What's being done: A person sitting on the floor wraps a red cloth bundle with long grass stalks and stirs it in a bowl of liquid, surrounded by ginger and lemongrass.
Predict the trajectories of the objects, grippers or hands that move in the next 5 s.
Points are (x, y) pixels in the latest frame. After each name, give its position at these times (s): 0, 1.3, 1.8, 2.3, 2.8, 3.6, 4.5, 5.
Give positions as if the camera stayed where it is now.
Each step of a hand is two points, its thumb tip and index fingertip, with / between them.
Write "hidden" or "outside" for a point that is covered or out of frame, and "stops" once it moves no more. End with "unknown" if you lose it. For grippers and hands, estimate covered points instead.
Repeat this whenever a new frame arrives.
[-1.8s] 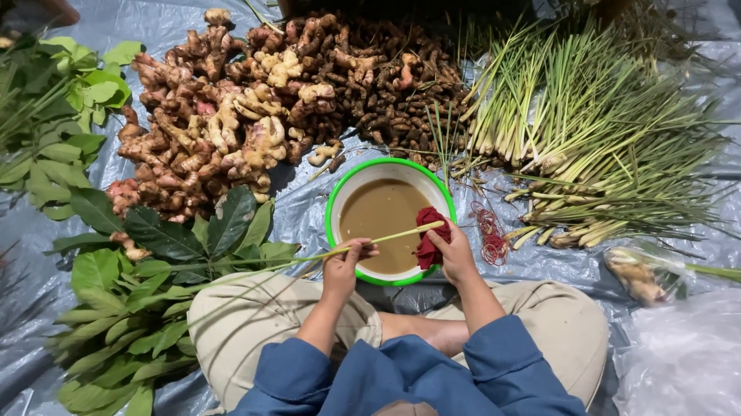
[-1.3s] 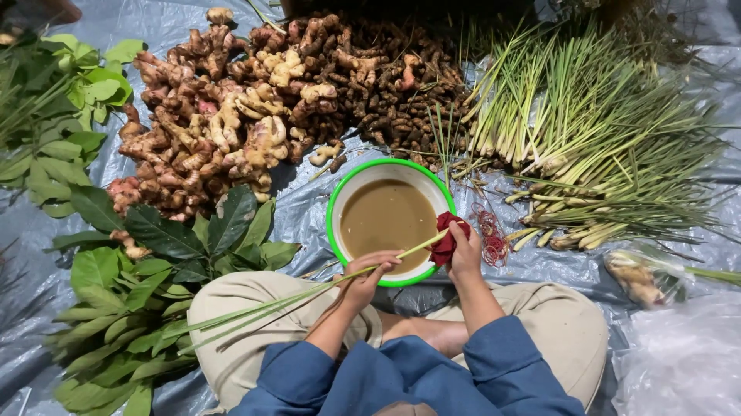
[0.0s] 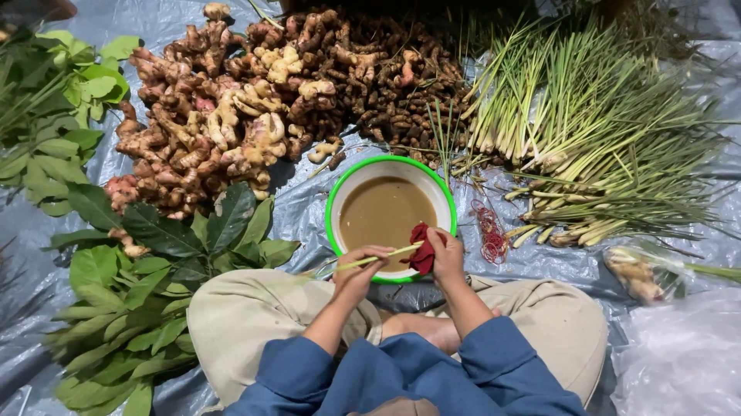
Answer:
red cloth: (421, 250) (416, 252) (400, 255) (411, 256) (403, 253) (409, 250) (414, 251) (417, 252)
long lemongrass stalk: (313, 275) (295, 256) (260, 235) (271, 296) (266, 258) (283, 311) (295, 326) (301, 332)
left hand: (391, 260)/(388, 258) (386, 252)/(384, 247) (370, 245)/(373, 241) (392, 258)/(389, 254) (371, 245)/(371, 246) (394, 255)/(389, 260) (398, 261)/(393, 267) (401, 265)/(397, 269)
right hand: (431, 227)/(424, 234) (427, 228)/(422, 251) (393, 253)/(394, 240) (420, 229)/(416, 252) (403, 245)/(399, 234) (421, 233)/(413, 230) (429, 228)/(419, 239) (415, 235)/(413, 238)

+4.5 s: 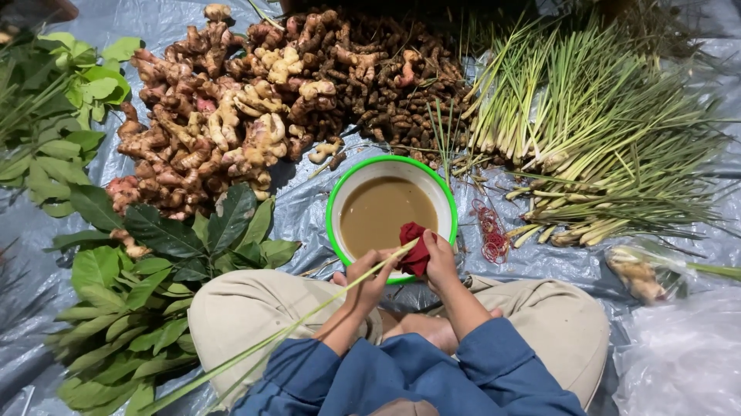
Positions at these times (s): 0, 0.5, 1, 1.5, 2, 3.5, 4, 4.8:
red cloth: (415, 250) (417, 251) (412, 253) (423, 255) (421, 250) (422, 252) (430, 249) (475, 243)
long lemongrass stalk: (295, 325) (301, 330) (284, 259) (291, 270) (293, 284) (289, 277) (296, 265) (456, 128)
left hand: (398, 259)/(393, 266) (401, 264)/(397, 267) (372, 243)/(366, 248) (391, 252)/(386, 255) (381, 248)/(379, 249) (379, 250)/(373, 249) (388, 246)/(382, 245) (459, 215)/(459, 207)
right hand: (429, 226)/(419, 237) (415, 233)/(413, 237) (423, 236)/(413, 236) (433, 235)/(424, 240) (438, 247)/(414, 231) (427, 238)/(418, 235) (437, 230)/(427, 228) (458, 252)/(468, 249)

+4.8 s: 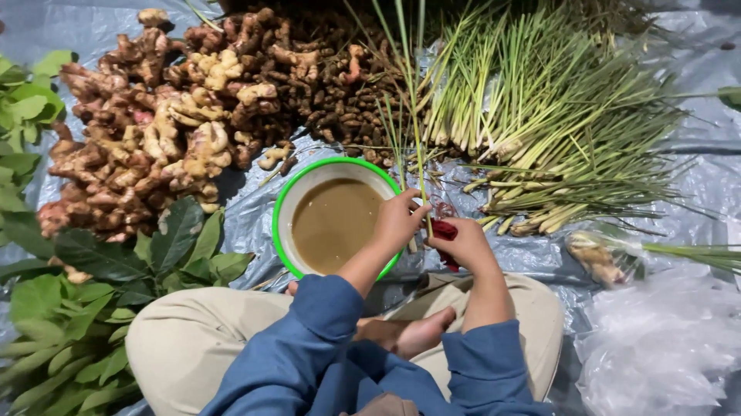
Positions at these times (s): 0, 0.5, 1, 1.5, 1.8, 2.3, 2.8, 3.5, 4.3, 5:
red cloth: (445, 237) (433, 244) (428, 244) (428, 226) (427, 223) (426, 224) (424, 228) (417, 230) (422, 246) (385, 263)
long lemongrass stalk: (415, 121) (410, 154) (409, 159) (406, 153) stops
leafy lemongrass stalk: hidden hidden hidden hidden hidden (443, 106) (446, 104) (452, 94) (380, 158) (358, 191)
left hand: (426, 209)/(426, 201) (413, 215)/(406, 192) (408, 214)/(404, 190) (422, 194)/(430, 178) (432, 165)/(437, 158) (438, 152)/(432, 146) (446, 141)/(439, 141) (464, 128)/(459, 140) (391, 251)/(383, 229) (368, 278)/(360, 258)
right hand: (428, 247)/(438, 242) (430, 242)/(429, 242) (428, 243)/(426, 244) (428, 225)/(427, 227) (439, 222)/(431, 224) (414, 223)/(414, 228) (420, 226)/(416, 228) (403, 225)/(411, 234) (429, 234)/(427, 240) (374, 259)/(379, 252)

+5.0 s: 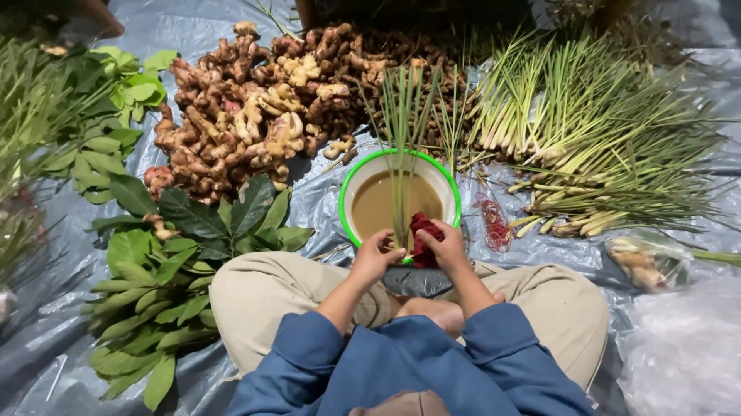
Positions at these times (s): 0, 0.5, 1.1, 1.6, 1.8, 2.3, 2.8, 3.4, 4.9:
red cloth: (424, 237) (420, 248) (458, 216) (446, 224) (445, 226) (447, 229) (444, 217) (440, 224) (452, 232)
leafy lemongrass stalk: (399, 168) (409, 163) (387, 166) (388, 166) (387, 166) (387, 164) (383, 164) (384, 163) (346, 177)
left hand: (403, 252)/(395, 233) (409, 258)/(398, 235) (396, 250)/(385, 230) (396, 250)/(387, 230) (395, 251)/(387, 230) (394, 251)/(385, 230) (393, 250)/(385, 229) (393, 249)/(383, 228) (389, 237)/(384, 239)
right hand: (414, 232)/(417, 227) (407, 241)/(414, 238) (448, 222)/(458, 219) (438, 229)/(456, 220) (440, 219)/(454, 221) (452, 213)/(458, 219) (445, 226)/(444, 221) (443, 214)/(445, 216) (399, 239)/(403, 235)

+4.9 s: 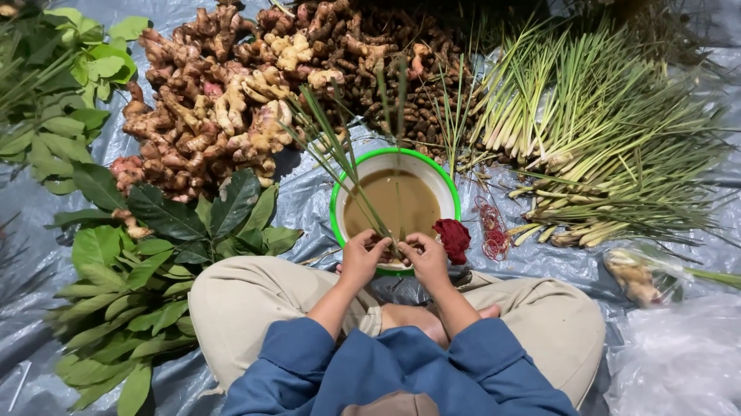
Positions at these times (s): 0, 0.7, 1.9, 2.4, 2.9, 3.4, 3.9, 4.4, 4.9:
leafy lemongrass stalk: (351, 179) (333, 185) (324, 186) (320, 188) (331, 181) stops
thin lemongrass outer leaf: (399, 168) (446, 196) (449, 195) (468, 301) (475, 187) (481, 195) (489, 212) (489, 234) (493, 222)
left hand: (390, 241)/(386, 243) (384, 236)/(381, 235) (386, 237)/(374, 249) (382, 237)/(372, 247) stops
right hand: (400, 244)/(404, 240) (408, 233)/(411, 236) (389, 252)/(402, 241) (394, 249)/(400, 253) (392, 254)/(397, 243) (392, 252)/(398, 247) (410, 246)/(423, 231) (417, 245)/(417, 235) (433, 230)/(426, 224)

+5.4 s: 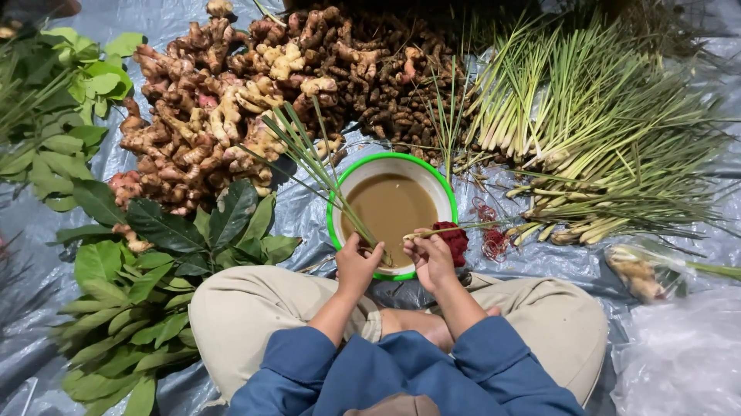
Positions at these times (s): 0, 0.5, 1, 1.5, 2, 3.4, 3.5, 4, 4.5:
leafy lemongrass stalk: (330, 187) (331, 184) (333, 184) (347, 178) (354, 181) (318, 213) (318, 214) (310, 235) (311, 214)
thin lemongrass outer leaf: (489, 224) (479, 204) (475, 203) (446, 176) (445, 180) (467, 209) (472, 206) (470, 192) (438, 177)
left hand: (385, 246)/(371, 247) (386, 247)/(370, 249) (386, 245)/(372, 246) (393, 248)/(370, 231) (388, 243)/(378, 237) (379, 236)/(377, 242) (384, 238)/(378, 244) (392, 243)/(389, 246) (384, 242)/(382, 246)
right hand: (416, 239)/(418, 230) (411, 240)/(411, 236) (404, 247)/(405, 236) (400, 259)/(396, 250) (389, 263)/(392, 252) (409, 234)/(411, 234) (409, 231)/(413, 233) (426, 227)/(422, 234) (432, 222)/(428, 228)

